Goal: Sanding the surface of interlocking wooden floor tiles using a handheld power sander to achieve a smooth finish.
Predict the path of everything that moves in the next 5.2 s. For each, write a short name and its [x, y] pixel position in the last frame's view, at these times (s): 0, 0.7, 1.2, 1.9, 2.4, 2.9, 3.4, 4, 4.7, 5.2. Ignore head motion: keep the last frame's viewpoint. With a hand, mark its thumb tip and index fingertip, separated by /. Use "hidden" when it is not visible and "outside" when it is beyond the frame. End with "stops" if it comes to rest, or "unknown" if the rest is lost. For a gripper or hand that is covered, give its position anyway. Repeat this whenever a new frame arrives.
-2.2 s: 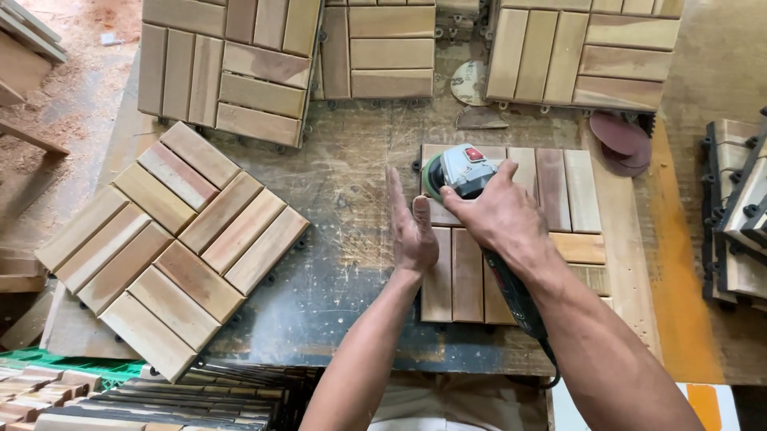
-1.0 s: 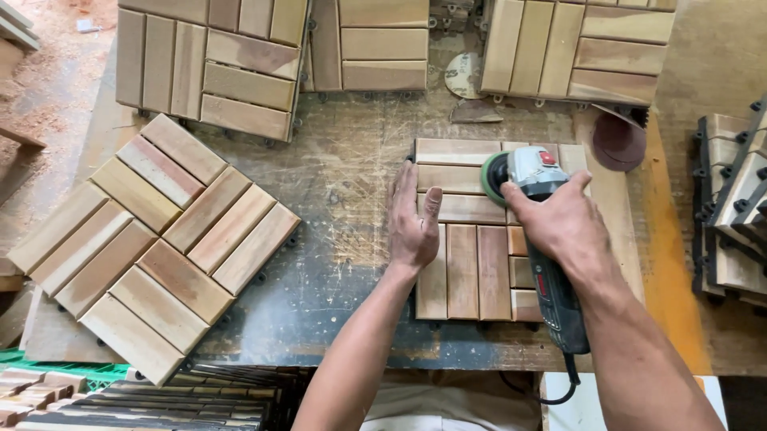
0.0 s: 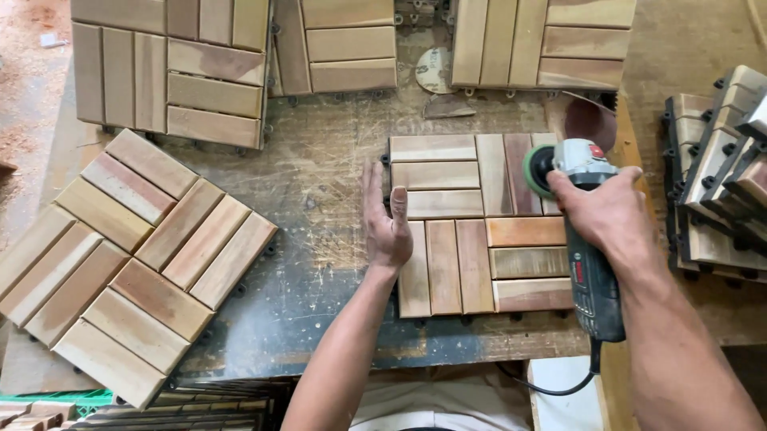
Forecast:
handheld power sander with green pad: [587, 227] [495, 255] [472, 251] [615, 271] [490, 285] [553, 297] [597, 305] [482, 318] [616, 297] [550, 289]
left hand: [397, 193]/[379, 161] [393, 194]/[369, 162] [379, 204]/[355, 166] [400, 193]/[391, 164] [347, 186]/[375, 159] [416, 195]/[399, 159] [424, 180]/[408, 137] [398, 169]/[403, 140] [405, 171]/[404, 140] [404, 159]/[404, 140]
right hand: [554, 174]/[641, 170] [445, 214]/[513, 199] [428, 214]/[486, 195] [585, 214]/[645, 219] [438, 250]/[491, 216] [513, 252]/[568, 226] [560, 250]/[618, 244] [429, 287]/[476, 246] [585, 238]/[649, 241] [510, 240]/[568, 224]

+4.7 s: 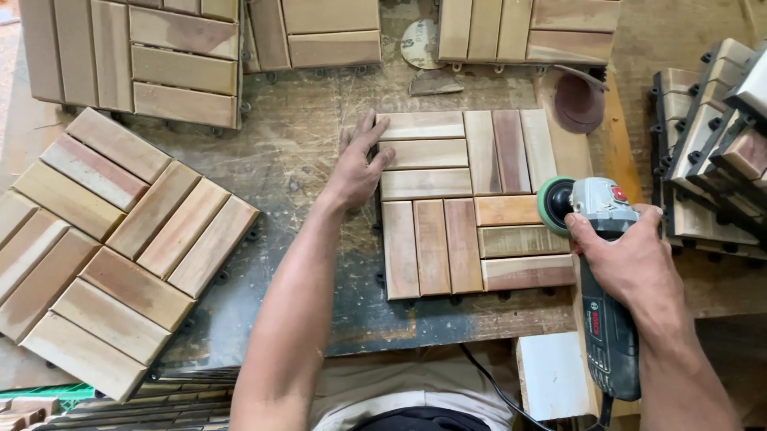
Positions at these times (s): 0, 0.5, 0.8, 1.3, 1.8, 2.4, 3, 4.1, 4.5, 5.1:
handheld power sander with green pad: [604, 273] [539, 267] [483, 262] [498, 272] [612, 280] [566, 308] [500, 308] [464, 327] [483, 325] [589, 309]
left hand: [391, 150]/[389, 117] [389, 137]/[389, 117] [371, 126]/[380, 112] [378, 131]/[381, 116] [409, 159]/[392, 116] stops
right hand: [574, 215]/[637, 216] [498, 218]/[557, 201] [435, 223]/[487, 198] [450, 232]/[510, 201] [580, 222]/[644, 223] [528, 257]/[588, 245] [455, 273]/[515, 238] [415, 309]/[467, 260] [439, 298]/[490, 258] [556, 258]/[616, 252]

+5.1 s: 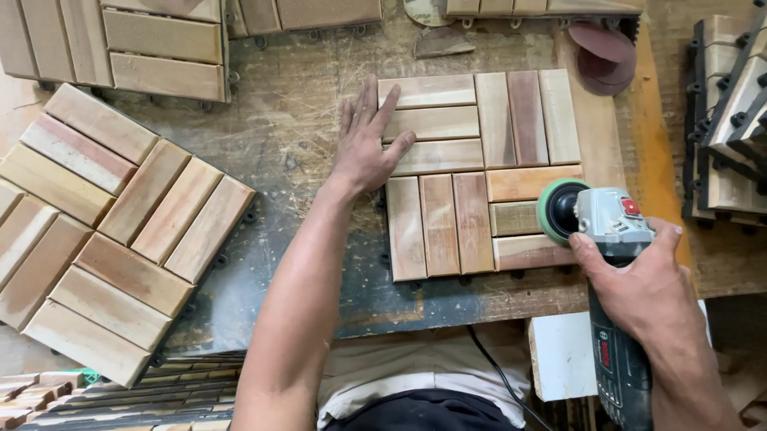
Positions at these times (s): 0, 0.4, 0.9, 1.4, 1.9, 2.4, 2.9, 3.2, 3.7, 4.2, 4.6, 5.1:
handheld power sander with green pad: [614, 292] [631, 289] [640, 290] [643, 292] [640, 289] [622, 281] [611, 286] [608, 286] [604, 286] [602, 286] [596, 287] [590, 287]
right hand: [579, 238]/[647, 230] [599, 232]/[674, 229] [611, 233]/[684, 236] [615, 233]/[689, 237] [612, 232]/[687, 234] [587, 227]/[659, 226] [576, 234]/[644, 228] [574, 233]/[640, 229] [568, 235]/[635, 228] [566, 235]/[633, 229] [562, 237]/[627, 229] [555, 238]/[622, 228]

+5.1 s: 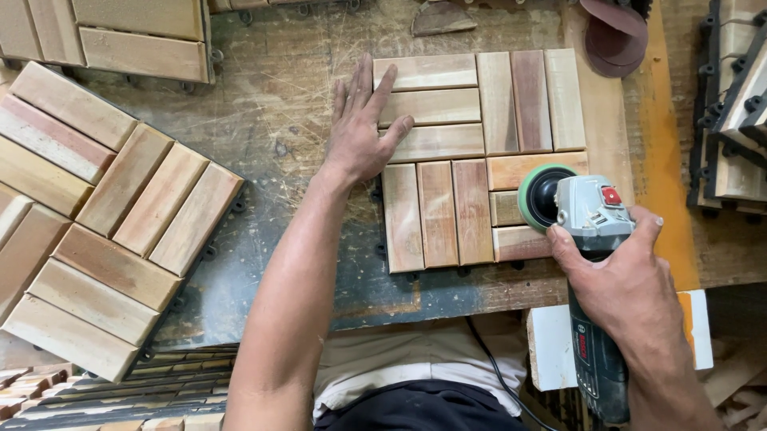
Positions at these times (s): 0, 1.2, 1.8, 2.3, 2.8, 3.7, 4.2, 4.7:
handheld power sander with green pad: [593, 281] [573, 284] [556, 297] [548, 307] [533, 322] [475, 315] [532, 322] [622, 309]
left hand: [409, 118]/[393, 65] [409, 117]/[392, 64] [409, 116]/[393, 64] [409, 117]/[393, 64] [410, 116]/[393, 65] [394, 120]/[391, 68] [393, 118]/[391, 68] [406, 120]/[392, 69]
right hand: [558, 231]/[628, 219] [532, 238]/[602, 215] [515, 258]/[582, 228] [506, 272]/[571, 238] [485, 303]/[550, 260] [426, 303]/[486, 246] [488, 288]/[552, 249] [587, 259]/[655, 247]

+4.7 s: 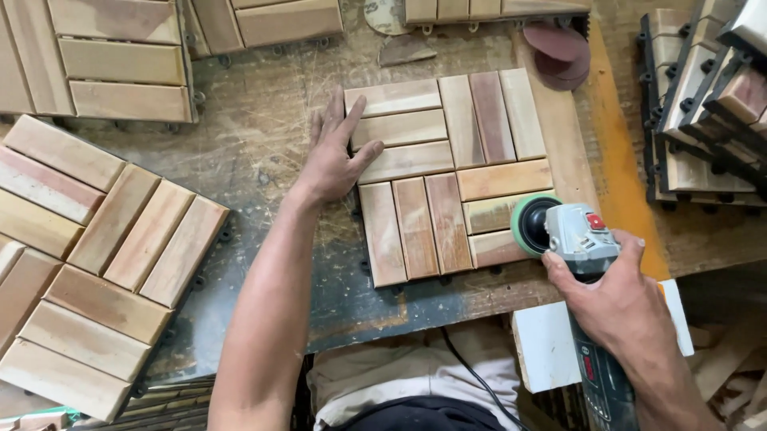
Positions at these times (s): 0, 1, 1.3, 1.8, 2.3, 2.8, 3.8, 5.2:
handheld power sander with green pad: [592, 302] [607, 258] [587, 261] [550, 262] [539, 265] [580, 259] [610, 268] [592, 232]
left hand: [378, 143]/[362, 98] [382, 144]/[363, 96] [382, 144]/[364, 97] [382, 143]/[364, 96] [381, 143]/[363, 96] [381, 143]/[363, 96] [385, 141]/[363, 98] [445, 194]/[417, 148]
right hand: [554, 257]/[616, 241] [573, 205]/[640, 200] [549, 211]/[609, 201] [509, 216]/[570, 195] [495, 223]/[557, 195] [542, 210]/[605, 197] [578, 217]/[641, 216] [555, 185]/[616, 159]

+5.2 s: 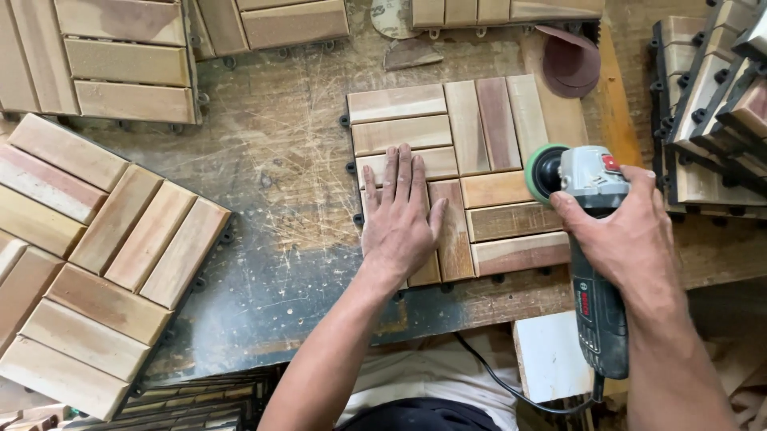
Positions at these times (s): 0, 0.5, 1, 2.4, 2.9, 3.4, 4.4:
handheld power sander with green pad: [596, 247] [587, 244] [516, 223] [566, 205] [518, 159] [503, 189] [471, 162]
left hand: [447, 202]/[419, 155] [448, 202]/[419, 154] [429, 192]/[396, 153] [433, 151]/[397, 104] [457, 235]/[418, 183] [402, 174]/[355, 139] [368, 165]/[348, 133]
right hand: [559, 197]/[622, 172] [553, 194]/[592, 143] [472, 177]/[500, 119] [522, 156]/[558, 102] [469, 115]/[492, 57] [450, 146]/[473, 84] [415, 119]/[438, 57]

